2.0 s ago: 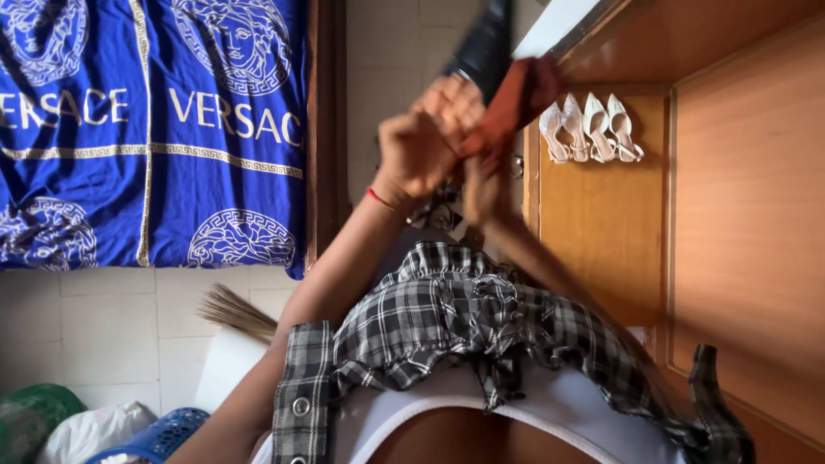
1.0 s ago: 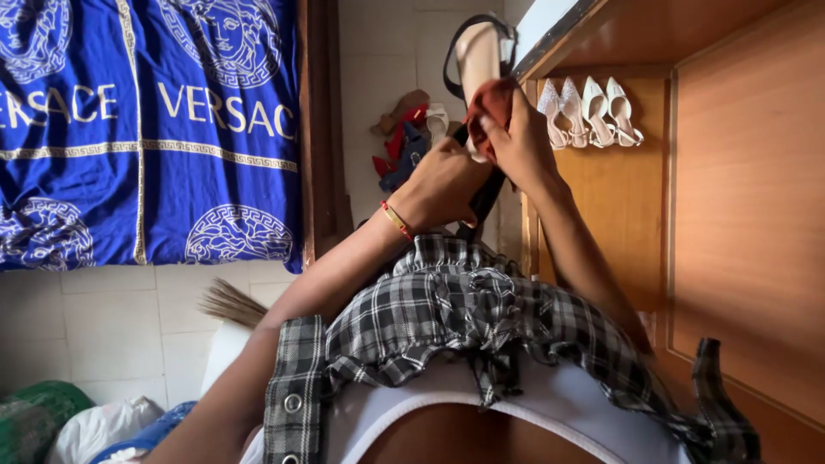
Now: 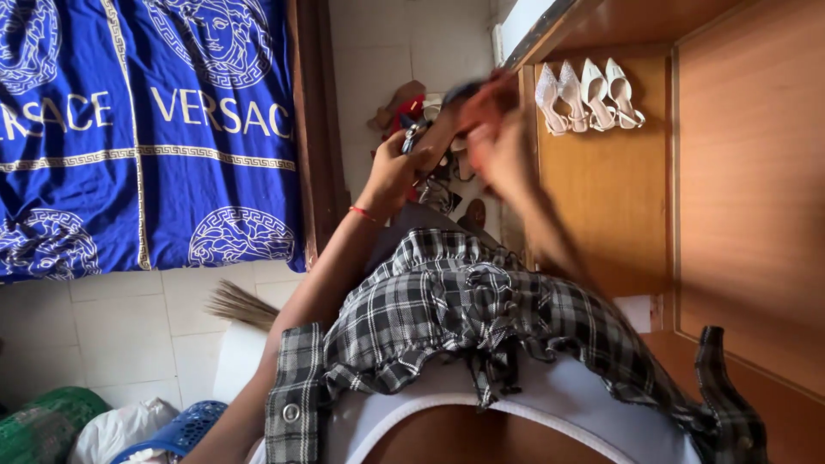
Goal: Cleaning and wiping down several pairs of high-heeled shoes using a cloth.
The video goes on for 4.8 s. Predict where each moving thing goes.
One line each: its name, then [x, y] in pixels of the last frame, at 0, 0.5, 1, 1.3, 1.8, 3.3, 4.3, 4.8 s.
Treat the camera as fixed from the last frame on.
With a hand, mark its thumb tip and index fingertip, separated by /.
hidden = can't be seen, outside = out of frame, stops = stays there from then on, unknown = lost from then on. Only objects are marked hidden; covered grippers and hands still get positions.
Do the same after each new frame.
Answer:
black pointed high-heeled shoe: [445, 126] [483, 90] [439, 51] [440, 52] [472, 86] [419, 111] [371, 89] [349, 95]
rust-red cloth: [487, 113] [517, 61] [434, 104] [492, 102] [514, 97] [477, 68] [401, 107] [416, 121]
left hand: [434, 153]/[434, 136] [460, 165]/[457, 121] [402, 149]/[398, 97] [429, 151]/[422, 104] [458, 157]/[437, 101] [437, 171]/[439, 131] [323, 86]/[389, 83] [370, 106]/[366, 83]
right hand: [485, 130]/[495, 112] [495, 70]/[496, 57] [419, 159]/[403, 136] [517, 103]/[486, 97] [488, 105]/[491, 120] [459, 93]/[449, 48] [414, 141]/[395, 127] [397, 136]/[402, 112]

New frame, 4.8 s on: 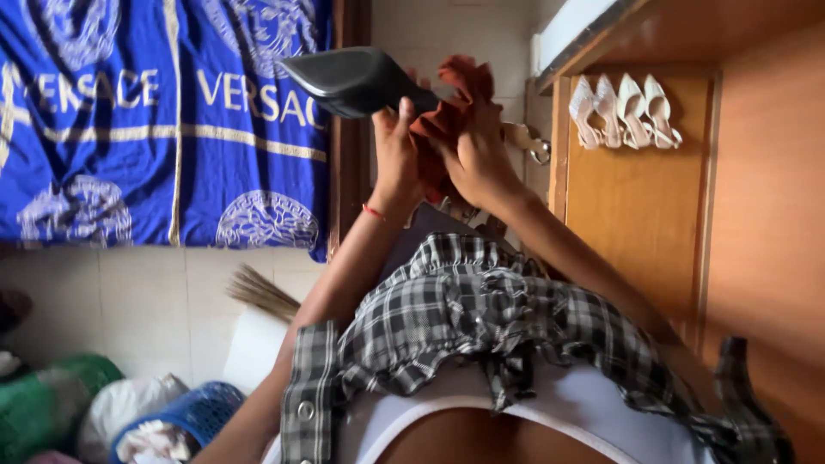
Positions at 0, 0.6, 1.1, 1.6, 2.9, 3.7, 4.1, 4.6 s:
black pointed high-heeled shoe: [380, 88] [406, 108] [492, 111] [621, 133] [711, 112] [692, 141] [691, 124] [686, 85]
rust-red cloth: [449, 116] [508, 154] [578, 162] [648, 206] [727, 178] [717, 178] [721, 161] [735, 181]
left hand: [401, 100]/[398, 76] [455, 132]/[446, 93] [535, 161]/[537, 130] [642, 195]/[665, 162] [753, 148]/[757, 110] [657, 133]/[671, 129] [689, 109]/[708, 109] [667, 117]/[690, 111]
right hand: [428, 131]/[434, 106] [491, 166]/[500, 147] [577, 177]/[574, 171] [656, 189]/[631, 226] [732, 167]/[742, 157] [710, 167]/[714, 161] [721, 155]/[723, 149] [731, 163]/[733, 159]

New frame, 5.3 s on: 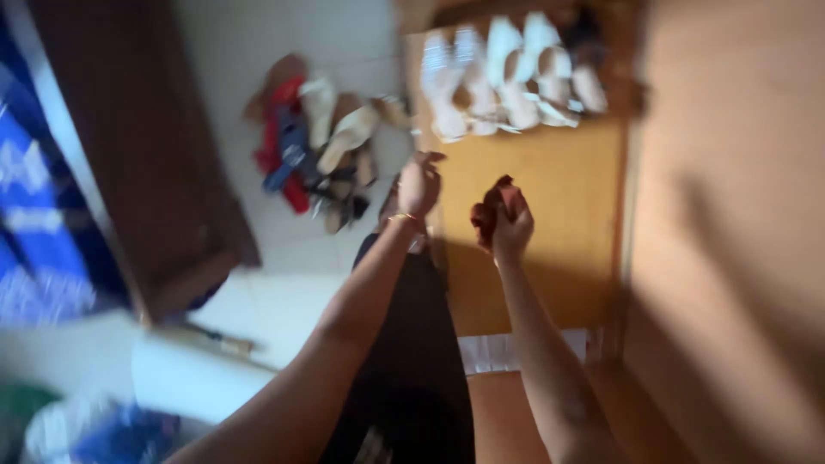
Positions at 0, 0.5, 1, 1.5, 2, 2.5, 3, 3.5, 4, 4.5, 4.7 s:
black pointed high-heeled shoe: hidden [336, 159] [336, 159] [327, 150] [324, 133] [229, 111] outside outside outside [189, 364] [56, 418]
rust-red cloth: [494, 213] [380, 171] [356, 148] [378, 193] [345, 176] [298, 195] [282, 409] outside hidden outside outside
left hand: [428, 170]/[438, 157] [285, 177]/[291, 166] [333, 190]/[336, 188] [337, 174]/[335, 159] [314, 171]/[319, 166] [177, 153]/[193, 120] outside unknown
right hand: [497, 204]/[504, 192] [379, 162]/[387, 147] [352, 141]/[362, 130] [375, 186]/[377, 179] [338, 147]/[342, 154] [268, 163]/[276, 152] [252, 368]/[264, 311] unknown

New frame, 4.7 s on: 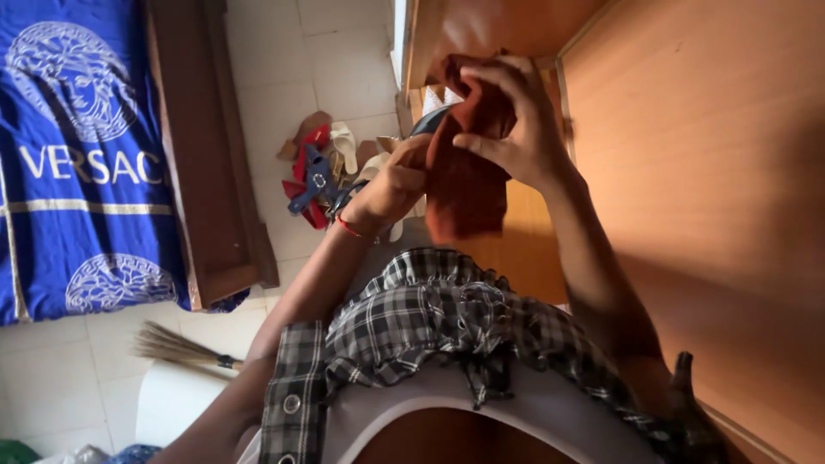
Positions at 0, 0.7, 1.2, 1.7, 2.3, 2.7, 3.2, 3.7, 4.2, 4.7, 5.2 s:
black pointed high-heeled shoe: [415, 144] [423, 134] [432, 142] [397, 183] [452, 105] [449, 112] [429, 106] [426, 85] [495, 100] [376, 148] [373, 119]
rust-red cloth: [467, 155] [461, 154] [548, 75] [472, 98] [560, 84] [492, 39] [474, 59] [459, 125] [470, 157] [435, 202] [396, 174]
left hand: [421, 184]/[457, 145] [412, 182]/[436, 139] [466, 182]/[489, 139] [471, 180]/[489, 165] [427, 158]/[418, 129] [422, 142]/[472, 66] [383, 124]/[431, 64] [392, 121]/[406, 76] [437, 156]/[445, 109] [349, 143]/[403, 158] [352, 134]/[398, 128]
right hand: [461, 123]/[476, 70] [459, 136]/[467, 91] [537, 91]/[532, 64] [412, 174]/[399, 154] [599, 58]/[580, 54] [509, 41]/outside [463, 98]/[485, 46] [447, 139]/[455, 97] [503, 103]/[500, 93] [432, 197]/[427, 177] [386, 203]/[378, 166]

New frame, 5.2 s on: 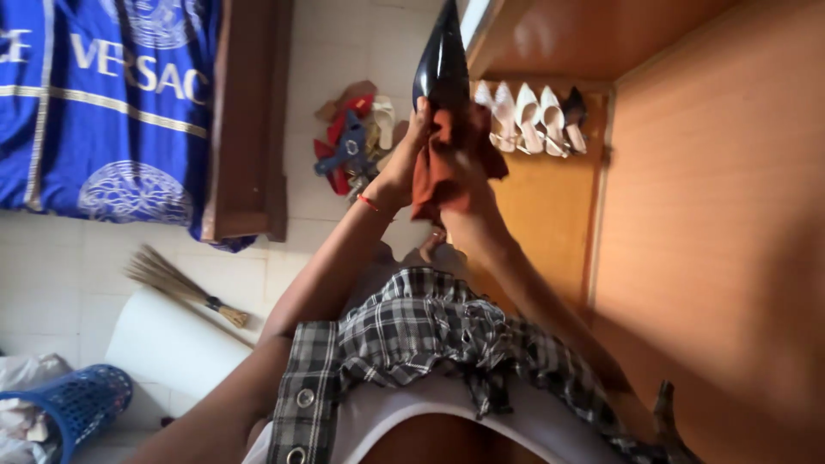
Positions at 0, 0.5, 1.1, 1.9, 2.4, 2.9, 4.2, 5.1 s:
black pointed high-heeled shoe: [441, 97] [393, 120] [366, 146] [387, 116] [377, 119] [372, 130] [358, 116] [411, 101]
rust-red cloth: [454, 157] [398, 133] [429, 165] [361, 143] [349, 212] [381, 232] [351, 172] [406, 161]
left hand: [423, 105]/[466, 111] [360, 132]/[404, 132] [316, 126]/[372, 119] [396, 141]/[396, 110] [345, 124]/[405, 135] [326, 102]/[406, 123] [327, 105]/[394, 107] [388, 140]/[355, 77]
right hand: [435, 184]/[438, 144] [373, 139]/[382, 121] [384, 167]/[384, 153] [389, 126]/[389, 96] [371, 208]/[373, 169] [415, 216]/[408, 223] [388, 181]/[376, 166] [404, 188]/[409, 184]

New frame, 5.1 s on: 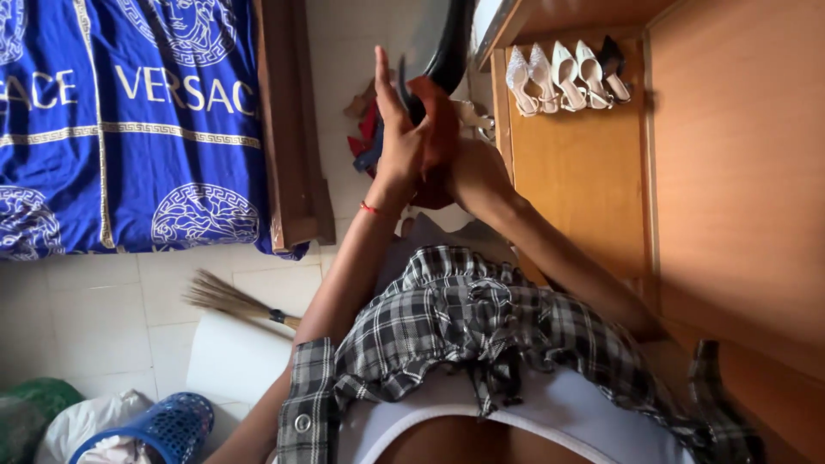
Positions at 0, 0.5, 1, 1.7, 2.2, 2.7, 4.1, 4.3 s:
black pointed high-heeled shoe: [434, 71] [379, 78] [411, 79] [349, 81] [417, 123] [477, 140] [443, 143] [433, 169]
rust-red cloth: [436, 135] [447, 149] [422, 140] [554, 105] [461, 98] [500, 41] [492, 66] [476, 92]
left hand: [414, 116]/[376, 53] [360, 72]/[394, 75] [405, 97]/[431, 80] [331, 67]/[364, 62] [426, 107]/[446, 109] [464, 140]/[467, 120] [450, 136]/[461, 145] [444, 134]/[459, 146]
right hand: [438, 163]/[442, 159] [492, 147]/[486, 149] [441, 157]/[439, 141] [573, 123]/[578, 115] [494, 139]/[503, 84] [515, 30]/outside [489, 107]/[489, 52] [466, 133]/[454, 89]

